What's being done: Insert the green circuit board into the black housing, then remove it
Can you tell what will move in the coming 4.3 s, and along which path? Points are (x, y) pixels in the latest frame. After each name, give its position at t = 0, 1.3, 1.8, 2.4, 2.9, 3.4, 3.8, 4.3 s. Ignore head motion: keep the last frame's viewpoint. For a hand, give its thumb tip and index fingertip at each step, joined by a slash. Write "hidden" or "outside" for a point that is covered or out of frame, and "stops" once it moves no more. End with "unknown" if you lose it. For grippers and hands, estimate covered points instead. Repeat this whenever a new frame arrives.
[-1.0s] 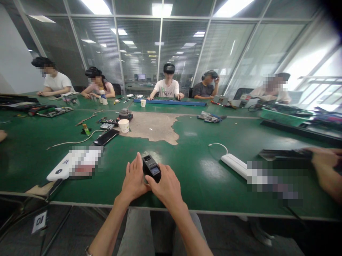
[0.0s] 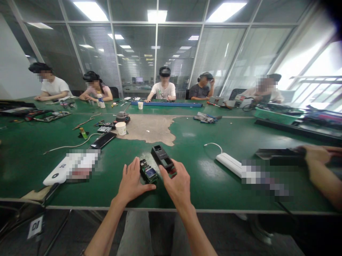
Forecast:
black plastic housing: (164, 160) (150, 165) (147, 170) (147, 171) (161, 163) (165, 168) (165, 164) (146, 166)
left hand: (154, 186)/(140, 158) (150, 184)/(143, 161) (147, 183)/(137, 158) (146, 183)/(136, 157) (153, 188)/(141, 160) (153, 187)/(143, 162) (153, 187)/(143, 164) (146, 181)/(140, 161)
right hand: (164, 167)/(167, 161) (149, 170)/(154, 165) (149, 176)/(152, 172) (148, 177)/(151, 175) (161, 168)/(165, 162) (165, 173)/(173, 166) (165, 169)/(169, 164) (148, 171)/(152, 166)

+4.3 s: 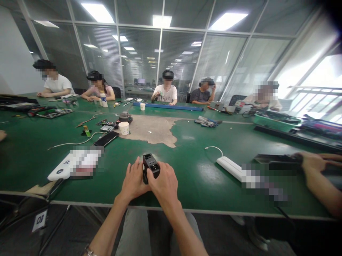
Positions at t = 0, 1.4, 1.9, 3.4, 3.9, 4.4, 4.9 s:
black plastic housing: (151, 165) (162, 161) (173, 169) (151, 171) (151, 171) (151, 167) (173, 167)
left hand: (149, 180)/(144, 161) (155, 188)/(143, 159) (157, 188)/(146, 162) (147, 180)/(140, 156) (147, 180)/(138, 159) (148, 180)/(143, 162) (156, 185)/(146, 163)
right hand: (152, 170)/(156, 165) (163, 167)/(167, 162) (173, 173)/(178, 170) (151, 177)/(155, 173) (151, 175)/(155, 172) (152, 172)/(155, 168) (173, 171)/(178, 167)

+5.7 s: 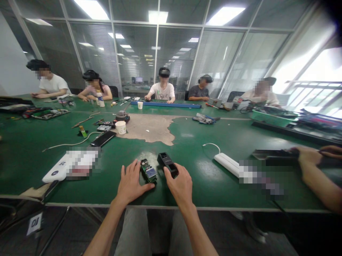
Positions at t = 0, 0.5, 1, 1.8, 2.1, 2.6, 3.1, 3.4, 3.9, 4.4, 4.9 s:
black plastic housing: (168, 164) (148, 163) (145, 168) (147, 169) (146, 166) (172, 167) (171, 169) (162, 163) (146, 166) (146, 171) (150, 161)
left hand: (152, 184)/(142, 162) (147, 182)/(141, 163) (142, 178)/(135, 158) (142, 178)/(137, 160) (145, 180)/(138, 161) (153, 184)/(140, 162) (152, 184)/(141, 163) (152, 183)/(141, 163) (144, 180)/(135, 159) (141, 179)/(133, 158) (150, 185)/(136, 161)
right hand: (168, 168)/(172, 165) (148, 167)/(153, 163) (146, 173)/(151, 170) (148, 174)/(152, 169) (147, 171)/(152, 164) (171, 170)/(177, 166) (171, 174)/(178, 168) (163, 168)/(167, 163) (145, 170)/(151, 164) (145, 177)/(153, 167) (151, 165)/(157, 159)

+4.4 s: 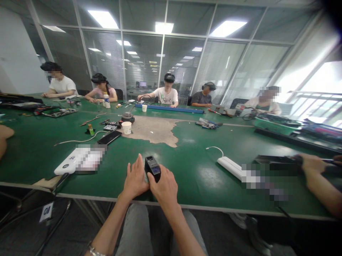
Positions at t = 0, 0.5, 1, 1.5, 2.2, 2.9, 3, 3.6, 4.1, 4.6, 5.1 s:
black plastic housing: (153, 168) (157, 158) (178, 166) (179, 167) (154, 162) (153, 167) (153, 167) (174, 158) (179, 166) (168, 161) (154, 163)
left hand: (147, 176)/(140, 155) (156, 183)/(143, 158) (158, 183)/(146, 161) (158, 182)/(147, 161) (154, 180)/(141, 156) (148, 175)/(141, 155) (147, 176)/(141, 155) (158, 183)/(145, 160) (157, 181)/(147, 161) (158, 181)/(147, 161) (153, 180)/(146, 160)
right hand: (152, 173)/(159, 165) (159, 162)/(163, 157) (179, 170)/(185, 165) (180, 171)/(185, 167) (155, 164)/(160, 160) (154, 173)/(158, 168) (152, 173)/(160, 167) (175, 163)/(180, 159) (177, 170)/(187, 165) (169, 164)/(172, 161) (154, 165)/(159, 162)

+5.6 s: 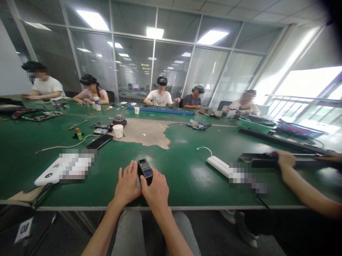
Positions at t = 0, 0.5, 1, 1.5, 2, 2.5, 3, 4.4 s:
black plastic housing: (145, 170) (146, 170) (147, 165) (166, 167) (166, 169) (166, 169) (153, 165) (147, 170)
left hand: (139, 180)/(137, 163) (138, 181)/(137, 162) (144, 182)/(137, 162) (150, 184)/(138, 162) (150, 183)/(139, 162) (150, 184)/(139, 163) (149, 185)/(140, 165) (142, 184)/(138, 163)
right hand: (145, 177)/(151, 170) (143, 177)/(156, 166) (147, 169)/(151, 163) (166, 170)/(170, 167) (163, 174)/(176, 165) (167, 174)/(171, 170) (153, 168)/(157, 165) (147, 175)/(151, 174)

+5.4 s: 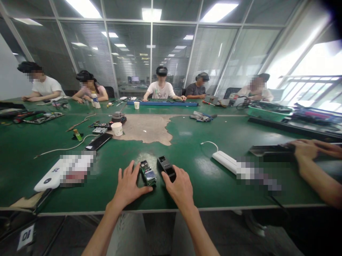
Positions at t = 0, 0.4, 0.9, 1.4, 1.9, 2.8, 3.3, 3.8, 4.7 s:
black plastic housing: (166, 169) (170, 166) (152, 163) (151, 167) (151, 169) (170, 167) (171, 168) (157, 162) (151, 169)
left hand: (150, 187)/(140, 164) (155, 186)/(144, 163) (153, 185)/(143, 163) (148, 183)/(140, 162) (146, 182)/(141, 162) (154, 185)/(143, 164) (154, 185)/(143, 163) (153, 185)/(144, 164) (146, 182)/(141, 162)
right hand: (166, 173)/(173, 166) (170, 168)/(173, 166) (153, 166)/(158, 163) (152, 172)/(156, 169) (150, 176)/(157, 170) (171, 170)/(175, 167) (170, 173)/(179, 166) (159, 166)/(162, 162) (151, 175)/(156, 173)

